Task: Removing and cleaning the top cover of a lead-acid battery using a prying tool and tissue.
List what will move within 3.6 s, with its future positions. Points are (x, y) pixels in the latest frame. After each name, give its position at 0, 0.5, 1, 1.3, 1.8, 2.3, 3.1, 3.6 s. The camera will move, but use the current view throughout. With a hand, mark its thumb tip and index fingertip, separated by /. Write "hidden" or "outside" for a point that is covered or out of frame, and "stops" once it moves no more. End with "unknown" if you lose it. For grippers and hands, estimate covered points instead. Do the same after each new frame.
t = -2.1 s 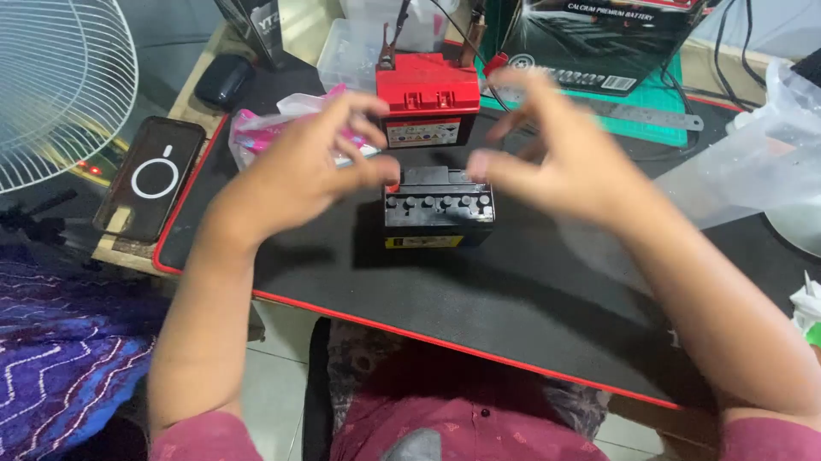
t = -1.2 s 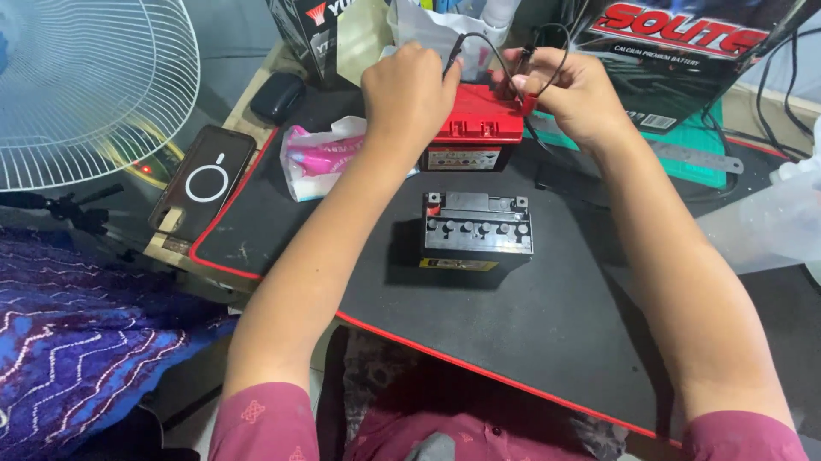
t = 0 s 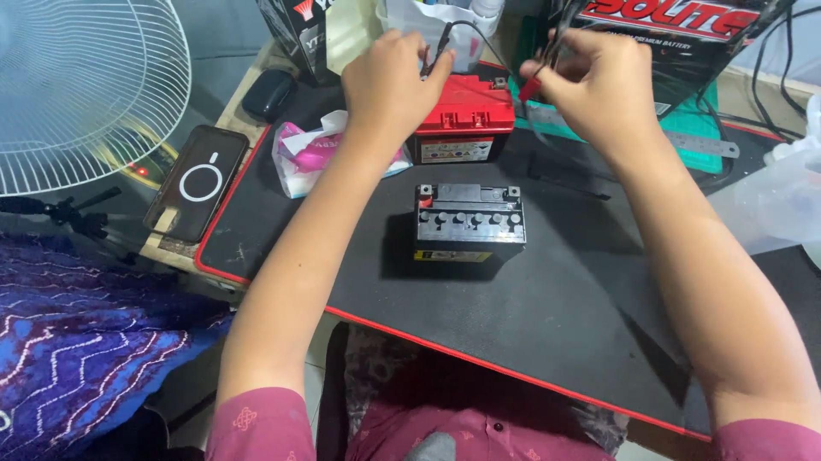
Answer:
red alligator clamp: (539, 74) (531, 118) stops
black-wired alligator clamp: (430, 59) (422, 67) (421, 62) (417, 72) (456, 47) (563, 125) (482, 158) (482, 158)
left hand: (451, 52)/(421, 68) (453, 125)/(425, 43) (443, 146)/(418, 100) (441, 143)/(419, 96) (443, 144)/(421, 92) (443, 139)/(421, 87) (472, 252)/(465, 140) (452, 278)/(452, 209)
right hand: (525, 66)/(540, 54) (551, 143)/(582, 91) (389, 67)/(457, 94) (416, 43)/(455, 78) (455, 18)/(459, 37) (572, 122)/(599, 156) (558, 203)/(544, 194) (526, 282)/(536, 202)

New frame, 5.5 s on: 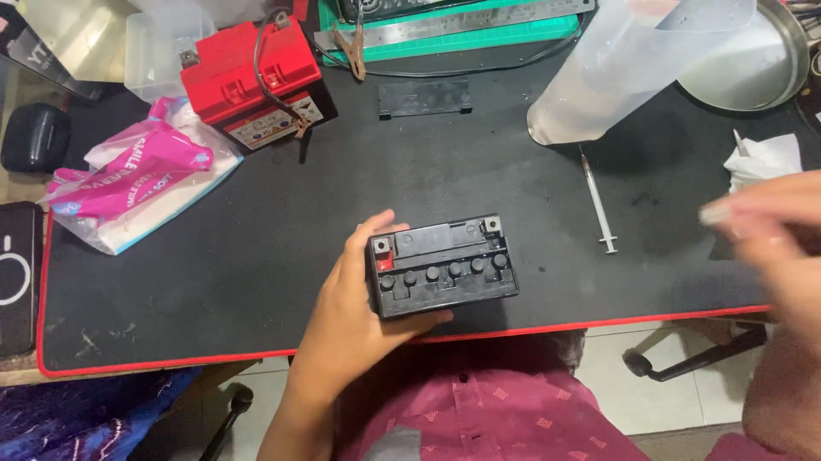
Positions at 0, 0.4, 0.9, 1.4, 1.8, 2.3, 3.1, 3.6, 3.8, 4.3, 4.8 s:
tiny white tissue wad: (712, 214) (509, 257) (480, 260) (486, 271) (485, 271) (483, 276) (490, 279) (494, 260) (495, 253) (477, 223) (467, 222)
left hand: (447, 322)/(391, 218) (444, 320)/(392, 228) (443, 318)/(393, 228) (441, 321)/(391, 230) (440, 322)/(390, 231) stops
right hand: (728, 223)/(710, 215) (524, 266)/(515, 257) (487, 277)/(493, 267) (521, 309)/(496, 273) (513, 292)/(499, 264) (513, 302)/(490, 276) (498, 278)/(501, 289) (504, 275)/(516, 272) (517, 256)/(519, 246) (491, 221)/(481, 220) (482, 222)/(477, 228)

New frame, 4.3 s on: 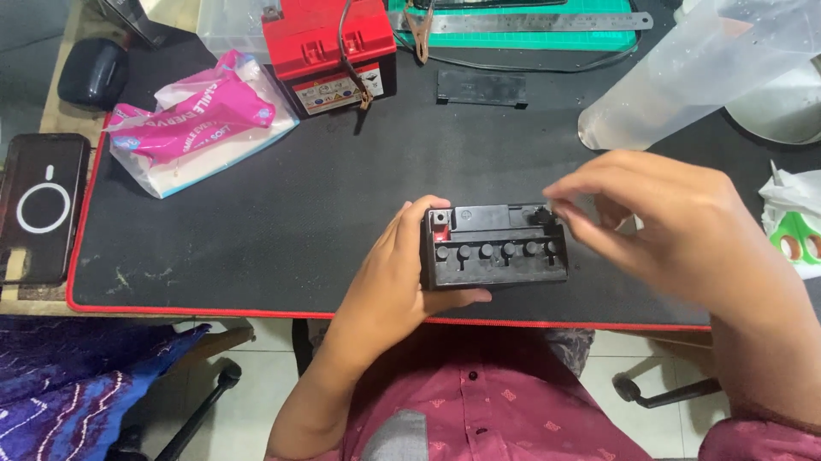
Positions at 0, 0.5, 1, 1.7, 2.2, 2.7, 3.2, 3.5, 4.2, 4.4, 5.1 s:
black lead-acid battery: (495, 246) (493, 247) (495, 247) (495, 247) (495, 246) (494, 247) (497, 248) (496, 246) (473, 255) (465, 255) (491, 244)
tiny white tissue wad: (549, 205) (527, 208) (534, 205) (552, 207) (555, 216) (538, 200) (538, 210) (559, 189) hidden hidden (455, 256)
left hand: (490, 299)/(445, 208) (488, 300)/(443, 212) (489, 298)/(444, 212) (489, 298)/(445, 209) (490, 299)/(444, 209) (489, 298)/(444, 209) (490, 299)/(445, 211) (490, 297)/(446, 210) (489, 305)/(445, 213) (486, 305)/(444, 209) (470, 284)/(445, 214)
right hand: (562, 206)/(555, 202) (544, 209)/(535, 215) (544, 201)/(532, 210) (556, 197)/(555, 210) (561, 221)/(559, 218) (546, 203)/(540, 200) (553, 199)/(538, 216) (577, 183)/(558, 194) (462, 254)/(455, 256) (459, 260)/(463, 260) (473, 292)/(504, 302)

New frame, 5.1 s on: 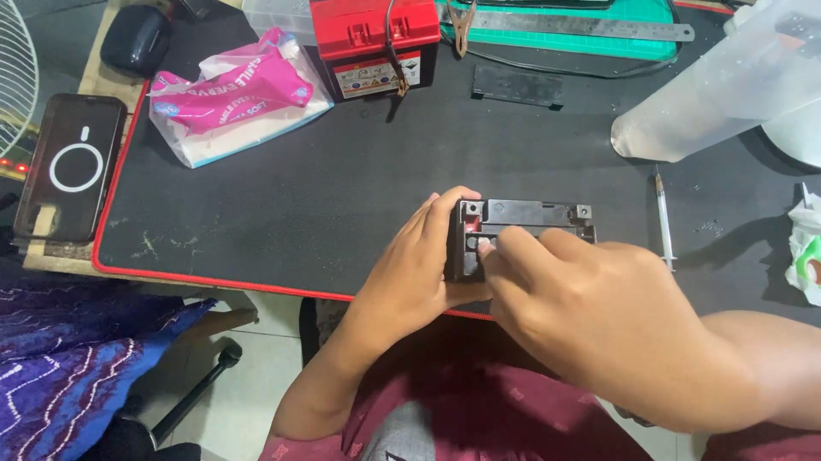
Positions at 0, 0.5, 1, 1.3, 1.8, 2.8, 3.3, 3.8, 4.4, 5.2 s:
black lead-acid battery: (520, 236) (482, 242) (473, 243) (498, 244) (507, 243) (523, 247) stops
tiny white tissue wad: (484, 243) (492, 239) (501, 234) (506, 231) hidden hidden (607, 222) (568, 205) (562, 199) (565, 209)
left hand: (494, 274)/(475, 202) (508, 294)/(474, 199) (510, 294)/(475, 200) (510, 299)/(472, 197) (510, 297)/(473, 195) (506, 301)/(474, 212) (536, 334)/(458, 233) (530, 323)/(457, 239) (529, 323)/(458, 237) (524, 330)/(457, 234)
right hand: (499, 280)/(531, 292) (496, 246)/(534, 256) (528, 253)/(522, 248) (524, 222)/(558, 225) (541, 238)/(534, 233) (586, 193)/(581, 198) (618, 229)/(618, 230) (576, 210)/(583, 209) (580, 210)/(576, 193) (574, 192)/(576, 213)

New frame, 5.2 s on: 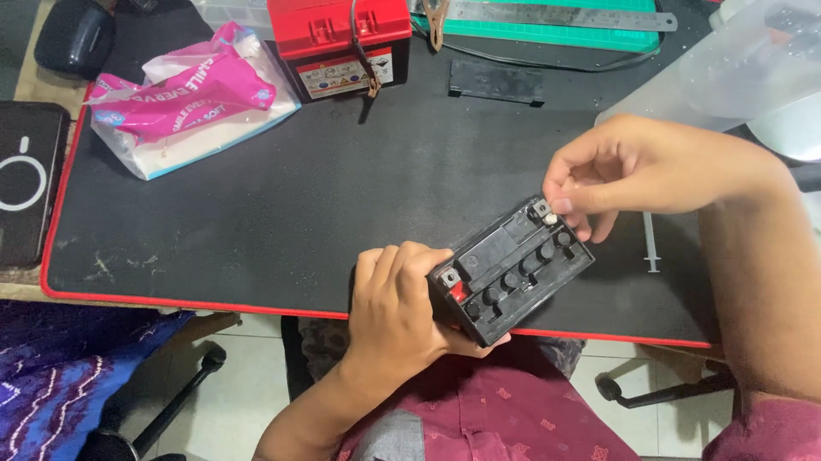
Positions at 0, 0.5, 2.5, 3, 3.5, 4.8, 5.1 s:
black lead-acid battery: (511, 270) (509, 270) (511, 272) (503, 269) (513, 241) stops
torn white tissue piece: hidden hidden hidden hidden hidden (817, 210) (788, 207)
left hand: (510, 352)/(438, 253) (508, 352)/(438, 253) (514, 346)/(441, 259) (493, 345)/(449, 251) (471, 284)/(455, 189) (476, 285)/(450, 190) (483, 285)/(456, 187)
right hand: (559, 202)/(561, 223) (561, 210)/(554, 214) (702, 256)/(693, 248) (535, 298)/(564, 229) (560, 293)/(591, 256) outside (791, 232)/(812, 215)

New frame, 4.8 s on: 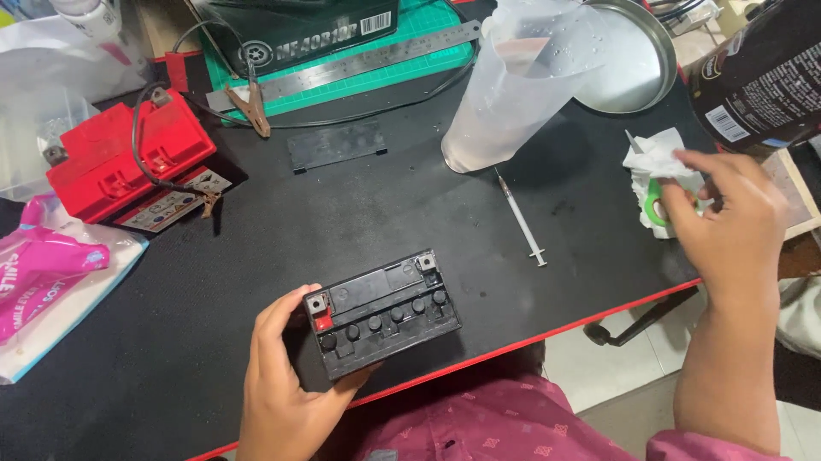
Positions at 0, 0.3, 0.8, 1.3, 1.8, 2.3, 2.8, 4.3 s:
torn white tissue piece: (654, 160) (630, 165) (610, 169) (633, 151) (616, 246) (590, 397) (509, 362) (422, 262)
left hand: (372, 361)/(303, 290) (376, 362)/(305, 289) (623, 334)/(649, 302) (589, 179)/(602, 184) (639, 243)/(641, 217) (582, 412)/(596, 403) (473, 438)/(478, 390) (399, 363)/(298, 288)
right hand: (676, 182)/(685, 160) (641, 186)/(651, 166) (639, 178)/(627, 152) (637, 187)/(630, 166) (630, 183)/(617, 166) (593, 403)/(594, 356) (511, 346)/(505, 345) (442, 264)/(418, 262)

